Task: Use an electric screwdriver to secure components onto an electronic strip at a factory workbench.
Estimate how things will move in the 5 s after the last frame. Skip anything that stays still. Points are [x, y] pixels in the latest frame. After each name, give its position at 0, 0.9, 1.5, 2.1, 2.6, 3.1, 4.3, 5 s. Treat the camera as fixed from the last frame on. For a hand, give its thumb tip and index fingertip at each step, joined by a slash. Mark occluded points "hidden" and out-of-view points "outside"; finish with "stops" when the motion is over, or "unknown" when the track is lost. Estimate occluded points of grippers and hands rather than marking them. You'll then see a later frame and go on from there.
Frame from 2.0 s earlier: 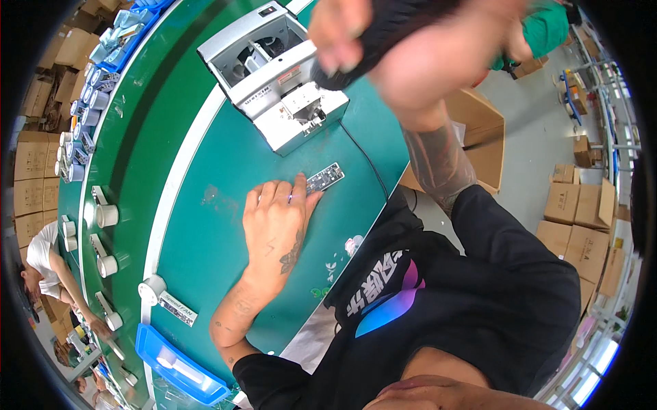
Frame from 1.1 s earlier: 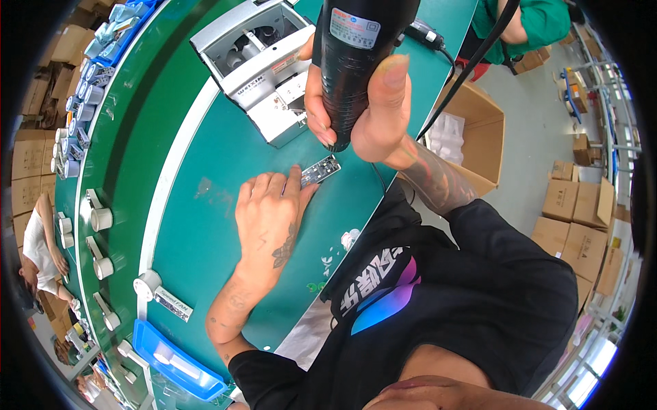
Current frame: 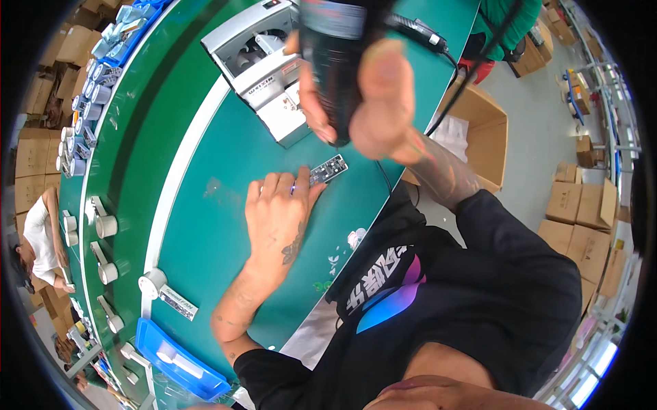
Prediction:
black electric screwdriver: [339, 61] [419, 120] [287, 51] [262, 95] [230, 115] [373, 37] [283, 97] [318, 171]
white handheld fan housing with circuit board: [316, 177] [316, 177] [304, 184] [296, 193] [296, 193] [296, 193] [296, 193] [264, 203]
left hand: [317, 189]/[303, 170] [319, 188]/[305, 170] [307, 213]/[266, 163] [296, 214]/[272, 177] [299, 218]/[277, 187] [302, 215]/[273, 176] [296, 214]/[275, 177] [297, 219]/[287, 193]
right hand: [369, 40]/[291, 49] [500, 164]/[348, 110] [310, 25]/[251, 33] [288, 120]/[229, 108] [272, 150]/[224, 140] outside [347, 119]/[238, 100] [316, 231]/[260, 166]

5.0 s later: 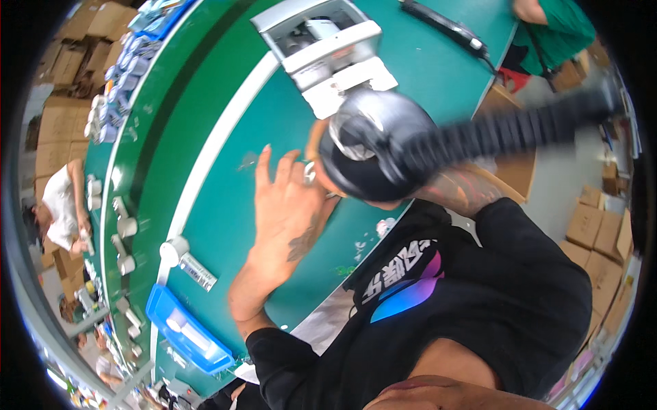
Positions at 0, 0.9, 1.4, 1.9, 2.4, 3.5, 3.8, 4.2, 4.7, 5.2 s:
black electric screwdriver: [370, 149] [489, 121] [409, 29] [402, 48] [419, 55] [397, 50] [405, 54] [446, 80] [339, 3] [301, 51]
white handheld fan housing with circuit board: [311, 174] [153, 145] stops
white handheld fan housing with circuit board: [186, 261] [186, 261] [320, 184] [364, 159] [361, 152] [361, 152] [361, 152] [361, 152] [354, 154] [345, 165]
left hand: [335, 197]/[330, 171] [183, 220]/[175, 208] [287, 170]/[276, 177] [359, 166]/[342, 142] [360, 171]/[351, 152] [357, 165]/[345, 148] [358, 165]/[346, 148] [357, 164]/[348, 147] [355, 174]/[333, 130] [337, 191]/[317, 142]
right hand: [362, 203]/[313, 138] [531, 118]/[460, 120] outside [424, 36]/[366, 36] [457, 64]/[380, 49] [420, 33]/[366, 36] [429, 55]/[368, 49] [490, 117]/[382, 69] outside [316, 63]/[278, 68]

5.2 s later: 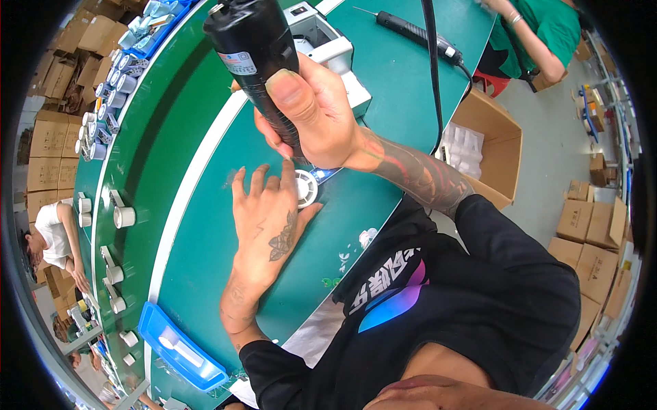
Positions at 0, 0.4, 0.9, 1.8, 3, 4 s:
black electric screwdriver: [262, 74] [262, 90] [393, 43] [296, 89] [322, 139] [415, 91]
white handheld fan housing with circuit board: [317, 179] [317, 179] [317, 179] [317, 179] [294, 194] [132, 184]
left hand: [314, 208]/[290, 160] [313, 208]/[291, 166] [308, 207]/[291, 165] [310, 205]/[293, 173] [307, 210]/[299, 189] [162, 127]/[130, 124]
right hand: [273, 84]/[244, 91] [298, 111]/[240, 103] [421, 42]/[317, 43] [331, 94]/[262, 95] [385, 155]/[275, 141] [423, 63]/[407, 71]

